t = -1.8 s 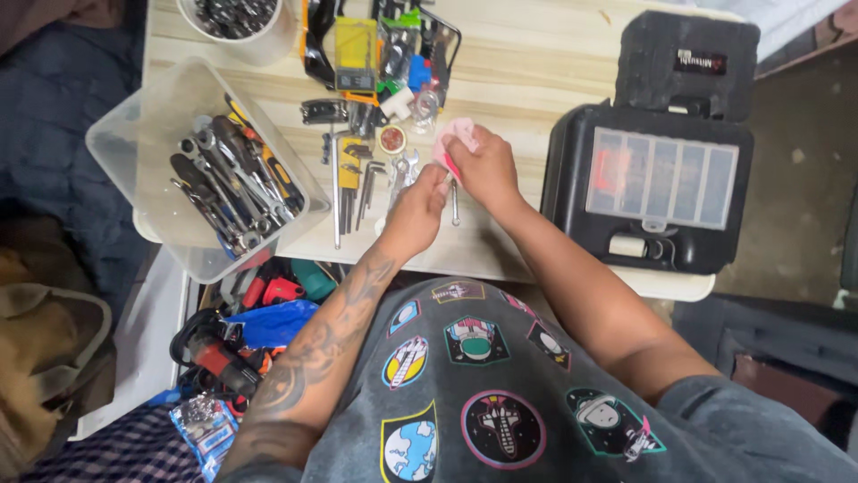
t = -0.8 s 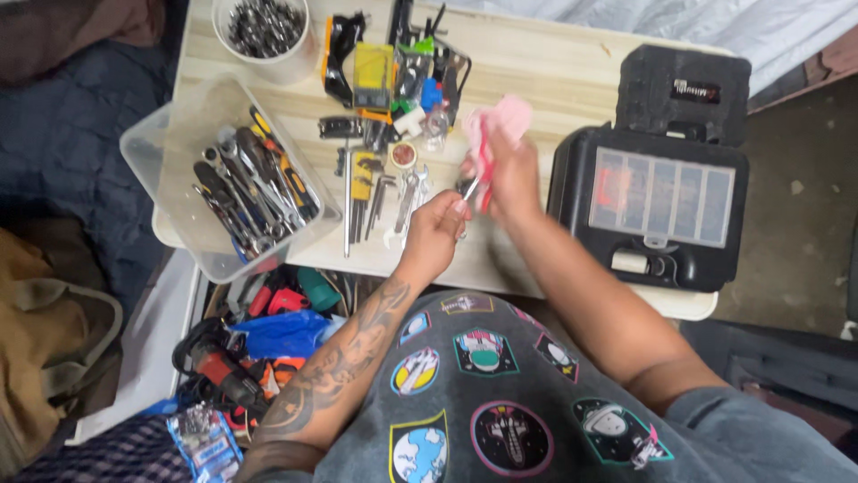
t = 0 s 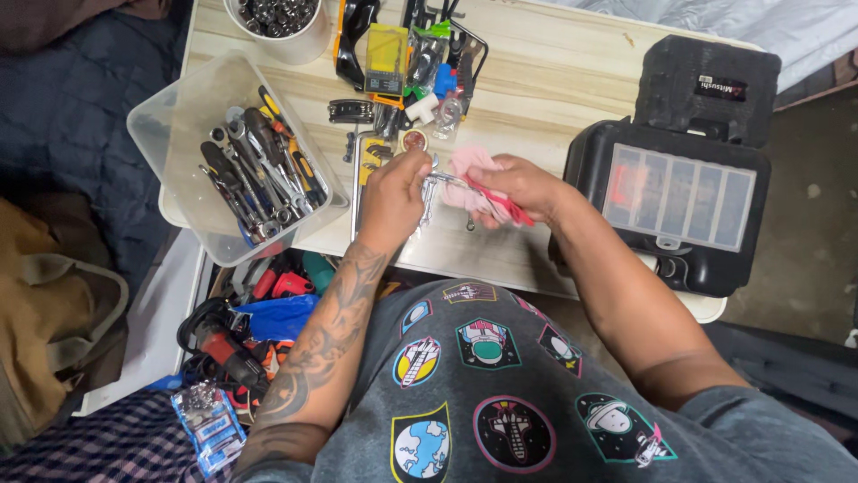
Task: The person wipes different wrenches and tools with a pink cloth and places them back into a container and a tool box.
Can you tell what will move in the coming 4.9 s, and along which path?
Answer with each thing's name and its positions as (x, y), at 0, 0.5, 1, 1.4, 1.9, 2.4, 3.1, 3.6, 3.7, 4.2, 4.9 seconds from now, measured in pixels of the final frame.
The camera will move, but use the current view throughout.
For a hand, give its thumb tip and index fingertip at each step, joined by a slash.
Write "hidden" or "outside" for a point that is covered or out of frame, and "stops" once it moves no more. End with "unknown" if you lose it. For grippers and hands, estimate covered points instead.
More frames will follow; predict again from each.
pink cloth with red trim: (479, 185) (467, 185) (490, 136) (491, 150) (483, 141) (502, 140) (476, 222) (462, 215) stops
slim chrome combination wrench: (449, 180) (434, 157) (475, 190) (464, 171) (472, 175) (479, 178) (442, 167) (304, 182) (284, 192) hidden hidden
left hand: (425, 167)/(426, 164) (437, 169)/(454, 174) (474, 195)/(479, 209) (446, 192)/(442, 195) (465, 177)/(466, 190) (470, 197)/(475, 210) (433, 198)/(434, 198) (314, 225)/(311, 221) (288, 229)/(289, 221) (286, 231)/(272, 195) (283, 233)/(270, 203)
right hand: (476, 173)/(464, 183) (463, 190)/(465, 193) (472, 129)/(470, 129) (498, 125)/(481, 141) (469, 140)/(463, 147) (516, 112)/(491, 131) (468, 177)/(465, 180) (322, 202)/(321, 200) (304, 203)/(300, 204) (289, 202)/(302, 197) (280, 218)/(279, 194)

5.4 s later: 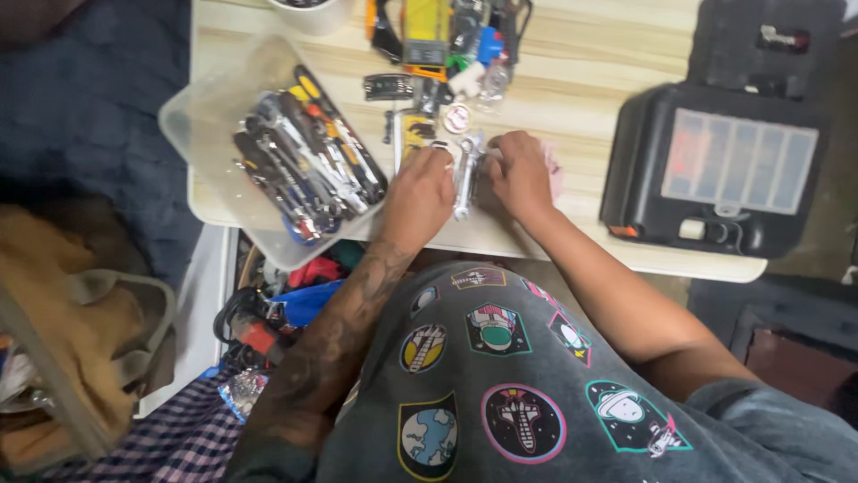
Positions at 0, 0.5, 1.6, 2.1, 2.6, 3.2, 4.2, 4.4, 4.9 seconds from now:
pink cloth with red trim: (551, 172) (549, 163) (545, 156) (565, 129) (564, 114) (563, 114) (565, 120) (610, 92) (581, 108)
small chrome combination wrench: hidden (530, 159) hidden (547, 123) hidden hidden (563, 154) (578, 160) (574, 158)
left hand: (448, 172)/(447, 165) (526, 177)/(514, 176) (535, 180)/(543, 173) (527, 160)/(535, 150) (543, 162)/(547, 169) (540, 162)/(546, 173) (542, 150)/(543, 158) (554, 164)/(550, 173) (554, 158)/(557, 174)
right hand: (495, 160)/(492, 143) (553, 178)/(553, 161) (533, 142)/(543, 149) (572, 101)/(555, 114) (564, 101)/(550, 108) (569, 101)/(545, 103) (567, 124)/(566, 143) (625, 63)/(606, 100) (574, 116)/(572, 90)

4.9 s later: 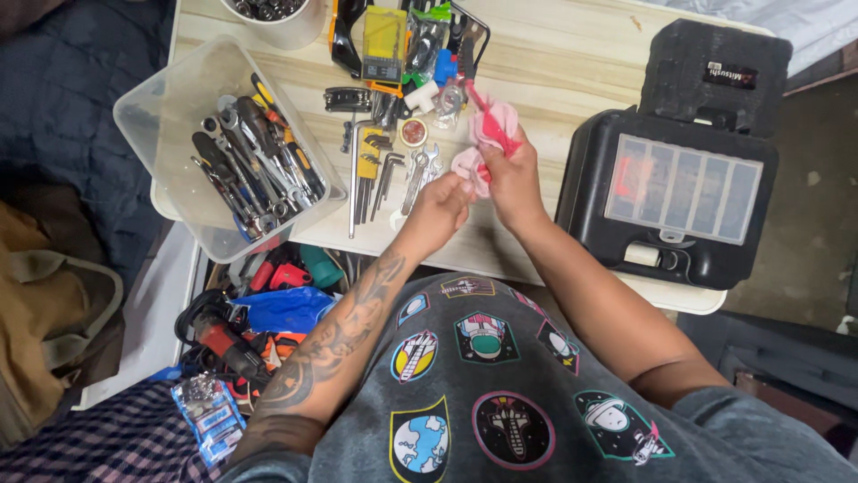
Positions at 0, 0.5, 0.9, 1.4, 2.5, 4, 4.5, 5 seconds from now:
pink cloth with red trim: (487, 137) (490, 138) (492, 141) (507, 128) (454, 190) (454, 190) (429, 189) (433, 205)
small chrome combination wrench: (481, 185) (478, 182) (476, 180) (475, 167) (304, 152) hidden hidden hidden
left hand: (470, 184)/(474, 200) (474, 181)/(474, 189) (472, 187)/(472, 199) (455, 199)/(455, 217) (319, 205)/(323, 208) (278, 174)/(280, 154) (391, 205)/(384, 199) (391, 190)/(388, 184)
right hand: (485, 144)/(484, 119) (500, 119)/(481, 111) (504, 123)/(483, 139) (507, 129)/(492, 157) (318, 188)/(325, 187) (307, 166)/(301, 157) (436, 214)/(431, 186) (447, 231)/(439, 210)

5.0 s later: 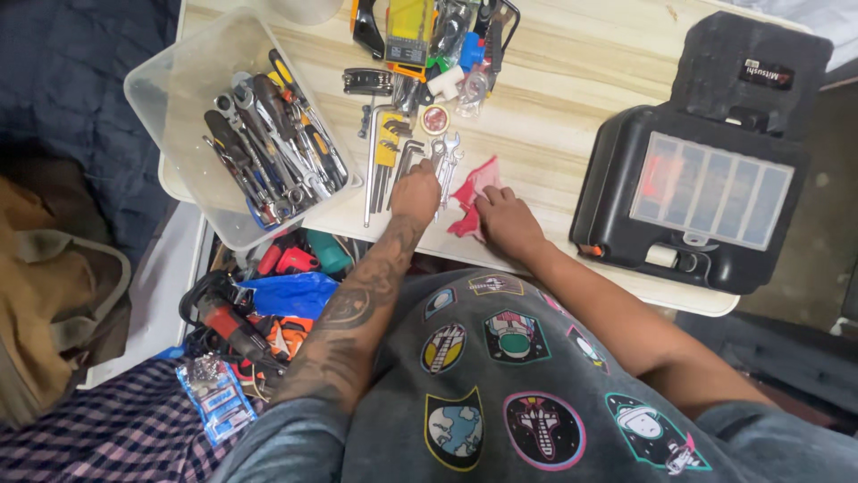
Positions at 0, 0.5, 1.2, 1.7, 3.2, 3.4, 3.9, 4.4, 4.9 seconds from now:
pink cloth with red trim: (473, 196) (472, 135) (498, 135) (509, 124) (509, 146) (521, 143) (503, 167) (491, 142) (491, 180)
dull gray flat wrench: hidden hidden hidden (485, 162) (502, 168) (504, 170) (460, 148) (469, 167) (478, 185)
left hand: (427, 178)/(425, 173) (483, 183)/(480, 164) (484, 173)/(487, 178) (474, 191)/(477, 202) (492, 182)/(492, 187) (494, 181)/(496, 185) (480, 155)/(490, 151) (481, 173)/(486, 164) (466, 184)/(465, 172)
right hand: (486, 223)/(479, 201) (482, 137)/(494, 130) (491, 125)/(476, 116) (496, 119)/(480, 114) (525, 111)/(505, 121) (534, 93)/(539, 131) (506, 139)/(496, 148) (486, 149)/(493, 140) (499, 145)/(490, 144)

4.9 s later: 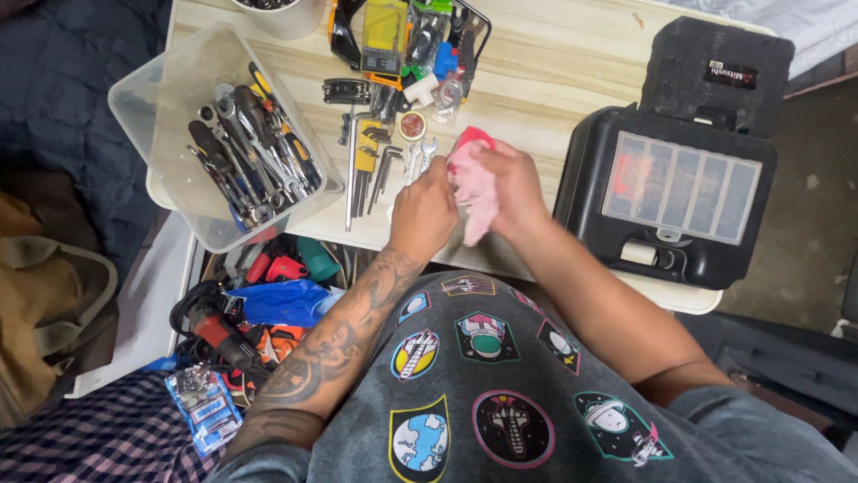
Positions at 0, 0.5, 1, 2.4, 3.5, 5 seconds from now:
pink cloth with red trim: (472, 181) (449, 171) (486, 161) (479, 198) (479, 198) (444, 198)
dull gray flat wrench: (456, 185) (466, 203) (455, 169) (326, 167) (240, 163) hidden
left hand: (444, 185)/(444, 173) (468, 185)/(468, 210) (458, 181)/(470, 175) (339, 183)/(348, 177) (253, 187)/(230, 160) (397, 191)/(395, 182)
right hand: (474, 146)/(467, 145) (459, 146)/(472, 171) (519, 116)/(484, 127) (353, 200)/(344, 173) (266, 197)/(261, 189) (444, 216)/(435, 199)

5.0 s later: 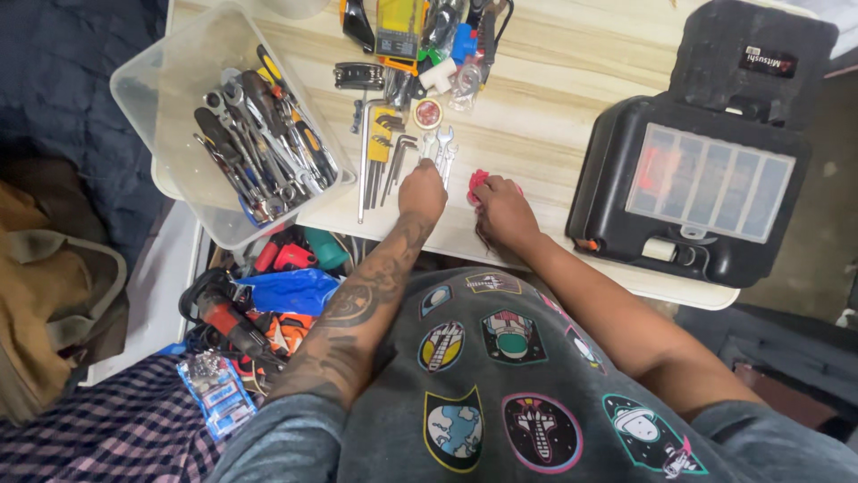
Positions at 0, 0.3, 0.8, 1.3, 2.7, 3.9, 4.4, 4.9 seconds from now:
pink cloth with red trim: (479, 190) (479, 198) (486, 204) (494, 191) (482, 142) (519, 149) (461, 139) (505, 103)
large shiny combination wrench: (441, 156) (444, 157) (433, 157) (498, 176) (525, 119) (433, 122) (473, 164) (491, 171)
left hand: (431, 183)/(429, 174) (436, 183)/(430, 179) (437, 179)/(430, 178) (483, 182)/(487, 165) (470, 167)/(466, 179) (429, 106)/(454, 116) (471, 160)/(478, 170) (483, 165)/(488, 175)
right hand: (483, 211)/(475, 193) (487, 210)/(479, 196) (493, 191)/(491, 175) (482, 123)/(496, 141) (481, 131)/(477, 132) (522, 139)/(514, 146) (473, 146)/(470, 129) (511, 123)/(514, 102)

